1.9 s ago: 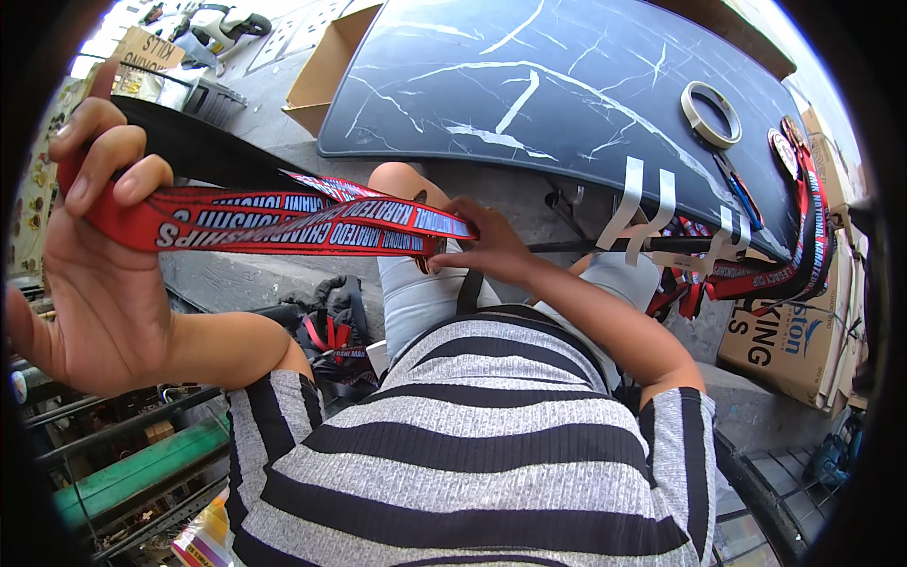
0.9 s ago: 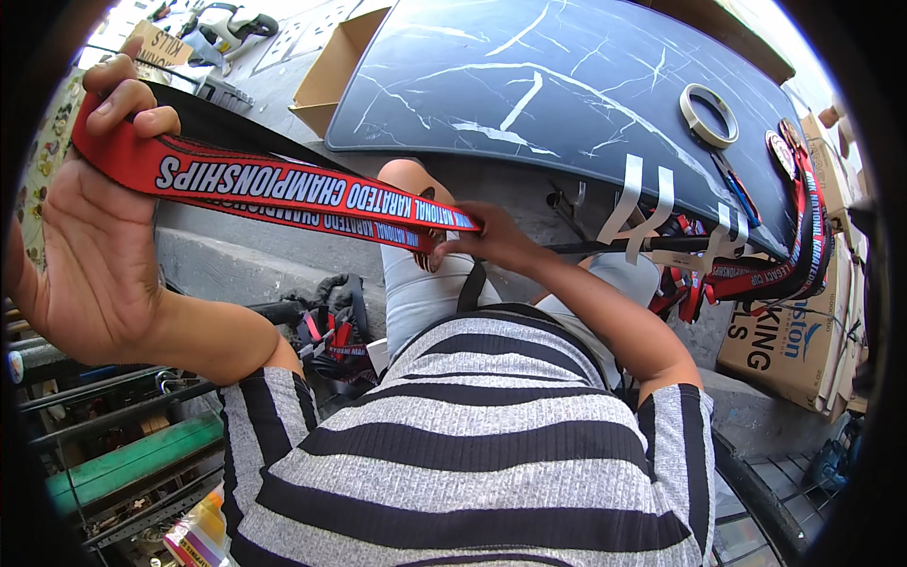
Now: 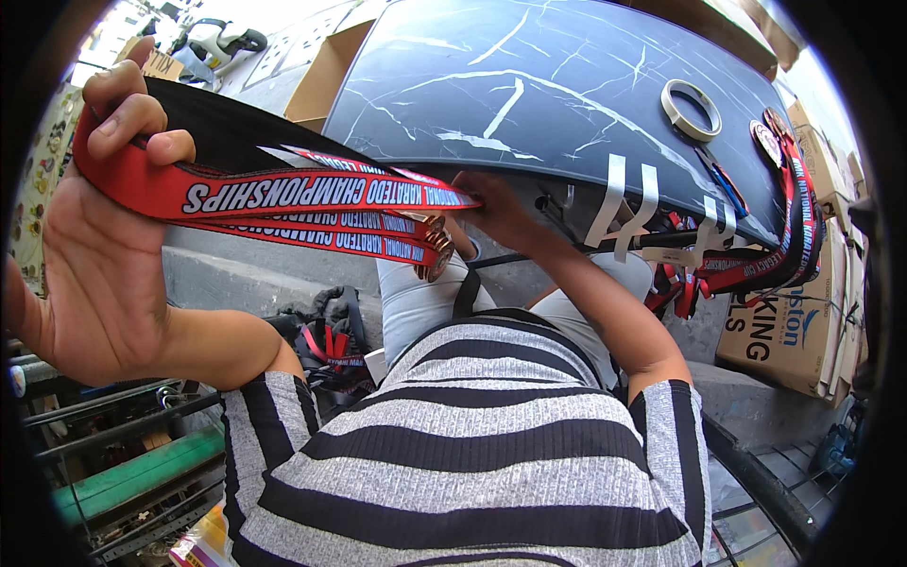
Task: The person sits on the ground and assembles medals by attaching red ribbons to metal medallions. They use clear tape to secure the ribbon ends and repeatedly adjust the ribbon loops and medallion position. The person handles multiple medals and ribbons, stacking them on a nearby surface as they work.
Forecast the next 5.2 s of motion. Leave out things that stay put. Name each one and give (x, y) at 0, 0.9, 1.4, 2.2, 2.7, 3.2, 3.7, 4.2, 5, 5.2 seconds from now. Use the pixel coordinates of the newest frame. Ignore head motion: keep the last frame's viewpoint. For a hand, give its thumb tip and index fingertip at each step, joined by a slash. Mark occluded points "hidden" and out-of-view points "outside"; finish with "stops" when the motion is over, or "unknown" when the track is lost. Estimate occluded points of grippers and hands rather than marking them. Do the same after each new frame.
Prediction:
bundle of medals with red and black ribbons: (291, 196) (294, 206) (290, 203) (313, 205) (310, 258) (340, 331) (375, 357) (378, 358) (390, 345) (385, 343)
right hand: (450, 214)/(449, 193) (418, 241)/(419, 217) (465, 220)/(460, 198) (429, 290)/(437, 211) (466, 298)/(453, 244) (483, 273)/(474, 258) (483, 312)/(470, 292) (473, 280)/(460, 266) (470, 265)/(455, 247) (465, 253)/(451, 241)

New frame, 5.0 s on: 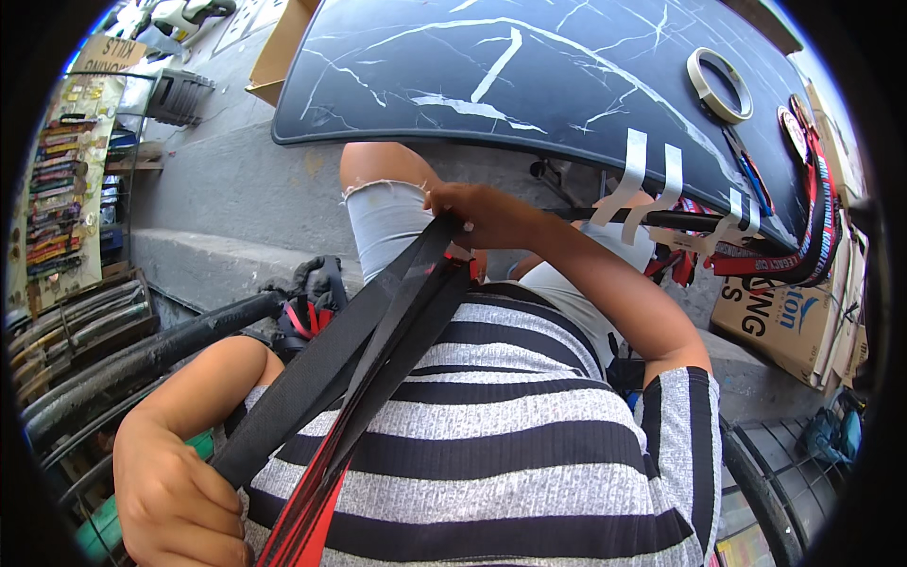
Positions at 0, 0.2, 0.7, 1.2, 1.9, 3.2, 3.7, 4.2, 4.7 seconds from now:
bundle of medals with red and black ribbons: (368, 361) (362, 360) (360, 364) (354, 363) (352, 354) (333, 313) (513, 225) (563, 275) (536, 262)
left hand: outside/(217, 566) outside/(214, 564) outside/(208, 553) outside/(205, 553) (215, 551)/(185, 531) (264, 490)/(245, 459) (500, 371)/(528, 273) (575, 335)/(557, 305) (525, 306)/(521, 272)
right hand: (457, 238)/(440, 219) (451, 225)/(435, 213) (453, 247)/(427, 239) (455, 250)/(427, 237) (474, 229)/(460, 211) (447, 260)/(416, 244) (505, 257)/(473, 228) (555, 355)/(570, 215) (546, 283)/(536, 218)

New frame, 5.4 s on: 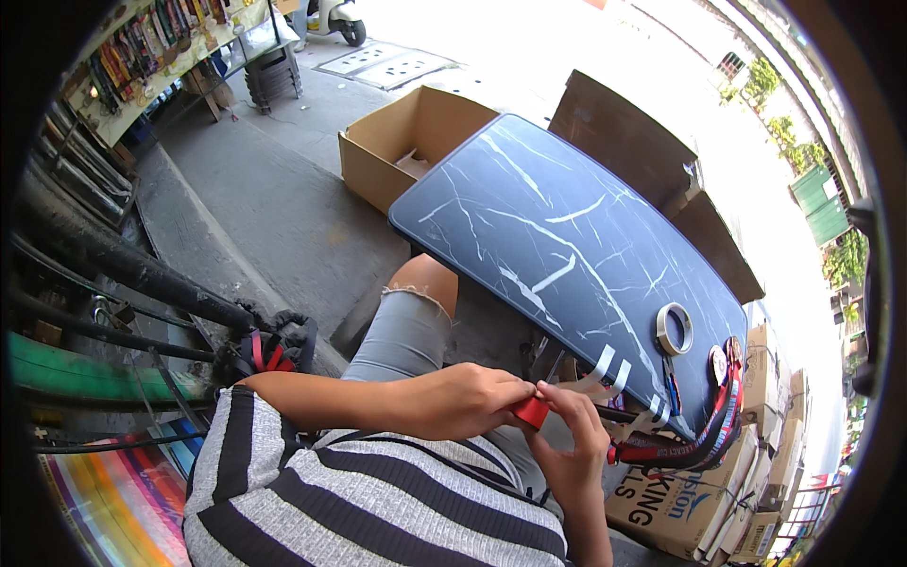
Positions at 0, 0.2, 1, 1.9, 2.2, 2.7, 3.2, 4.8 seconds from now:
bundle of medals with red and black ribbons: (531, 411) (535, 421) (499, 412) (507, 414) (508, 400) (511, 401) (506, 406) (500, 400)
left hand: (506, 423)/(528, 397) (510, 428)/(537, 402) (470, 417)/(497, 399) (501, 401)/(493, 409) (506, 399)/(496, 409) (507, 396)/(500, 406) (500, 398)/(491, 408) (494, 393)/(485, 402)
right hand: (528, 431)/(546, 387) (534, 438)/(549, 397) (493, 439)/(515, 407) (513, 432)/(525, 404) outside/(751, 553) (772, 544)/(748, 565) unknown

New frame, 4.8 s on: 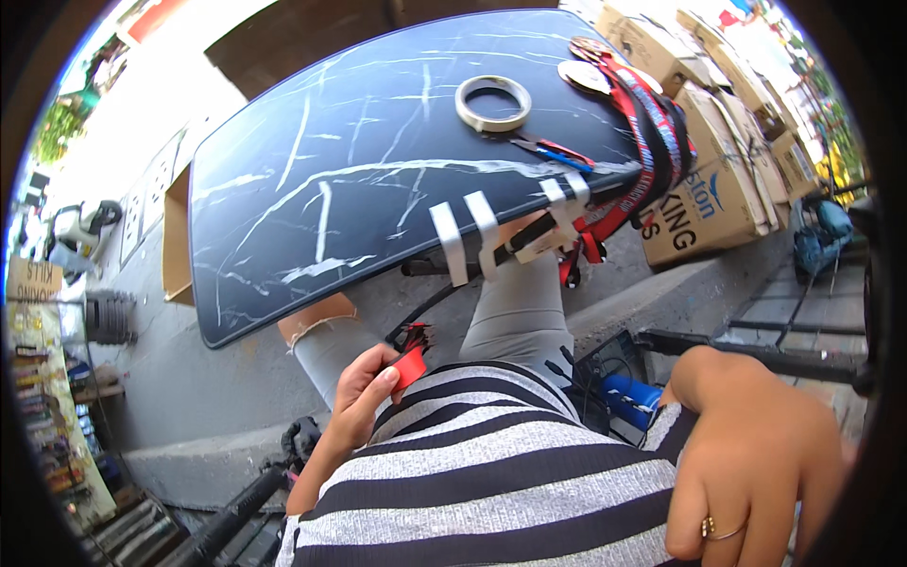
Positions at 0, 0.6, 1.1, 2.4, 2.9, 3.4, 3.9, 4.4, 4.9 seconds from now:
bundle of medals with red and black ribbons: (408, 364) (402, 359) (405, 356) (395, 350) (386, 360) (382, 378) (383, 383) (384, 390) (386, 383)
strip of white tape: (451, 242) (451, 242) (451, 244) (417, 354) (399, 360) (385, 367) (376, 381) (381, 391) (384, 389)
left hand: (392, 372)/(403, 377) (396, 365)/(408, 373) (399, 360)/(412, 368) (420, 347)/(419, 343) (414, 362)/(415, 356) (402, 384)/(396, 381) (394, 396)/(390, 391) (393, 406)/(383, 394) (391, 395)/(381, 377)

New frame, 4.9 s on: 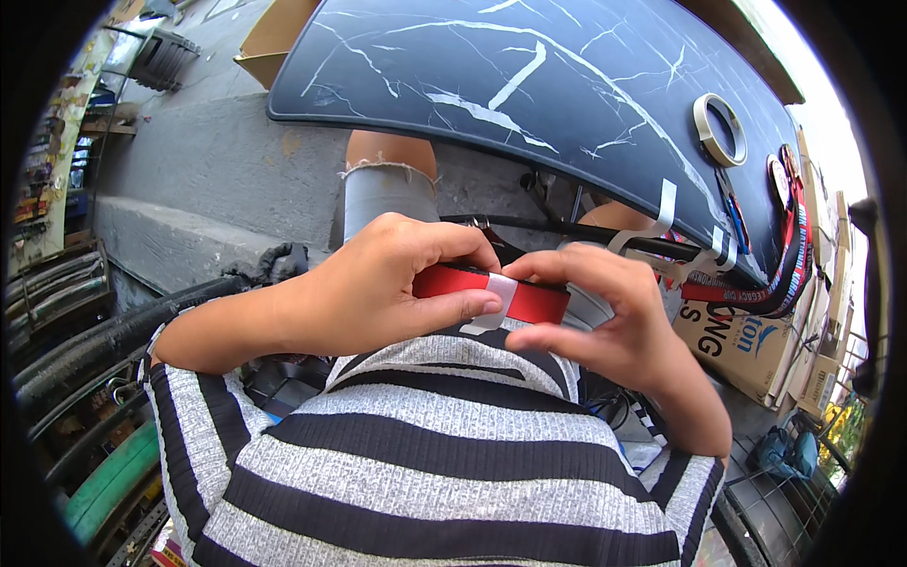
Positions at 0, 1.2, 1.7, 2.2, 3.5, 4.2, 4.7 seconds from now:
bundle of medals with red and black ribbons: (488, 291) (521, 331) (528, 332) (493, 311) (502, 295) (503, 292) (508, 257)
strip of white tape: (496, 301) (506, 320) (519, 285) (516, 277) (524, 304) (522, 289) (517, 252)
left hand: (487, 309)/(481, 278) (482, 347)/(499, 324) (482, 358)/(505, 331) (497, 345)/(491, 244) (520, 325)/(535, 315) (507, 272)/(527, 292) (530, 277)/(511, 293)
right hand: (522, 328)/(518, 276) (519, 273)/(523, 326) (526, 288)/(522, 301) (522, 281)/(520, 289) (542, 344)/(535, 316) (527, 344)/(524, 317) (536, 310)/(525, 305)

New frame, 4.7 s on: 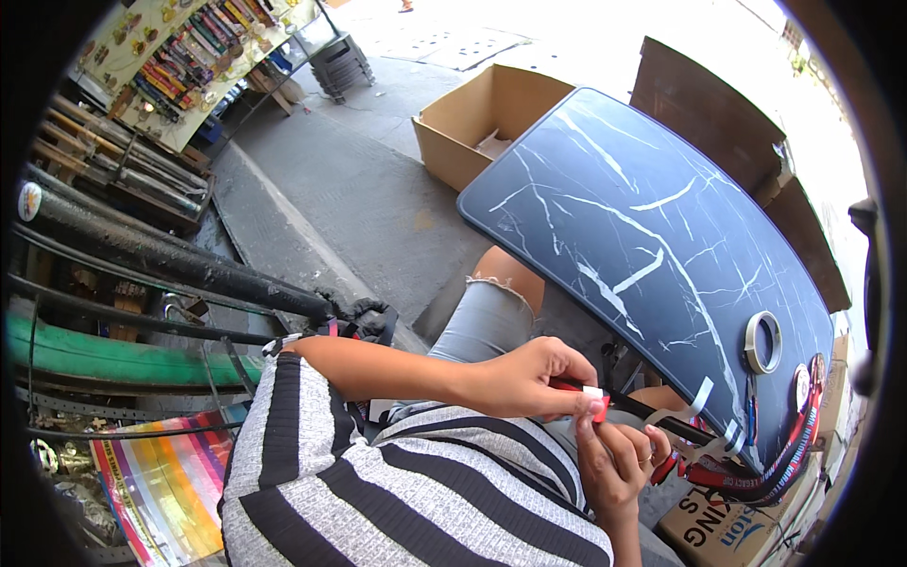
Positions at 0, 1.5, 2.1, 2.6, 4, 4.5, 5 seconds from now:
bundle of medals with red and black ribbons: (585, 398) (619, 428) (689, 431) (715, 292) (613, 343) stops
strip of white tape: (592, 397) hidden (724, 417) hidden hidden hidden hidden
left hand: (599, 414)/(578, 423) (594, 427)/(619, 413) (527, 424)/(587, 336) (577, 432)/(618, 378) (604, 425)/(599, 407) (579, 434)/(588, 423) (590, 388)/(590, 413)
right hand: (585, 442)/(581, 435) (585, 434)/(629, 402) (674, 446)/(734, 382) unknown

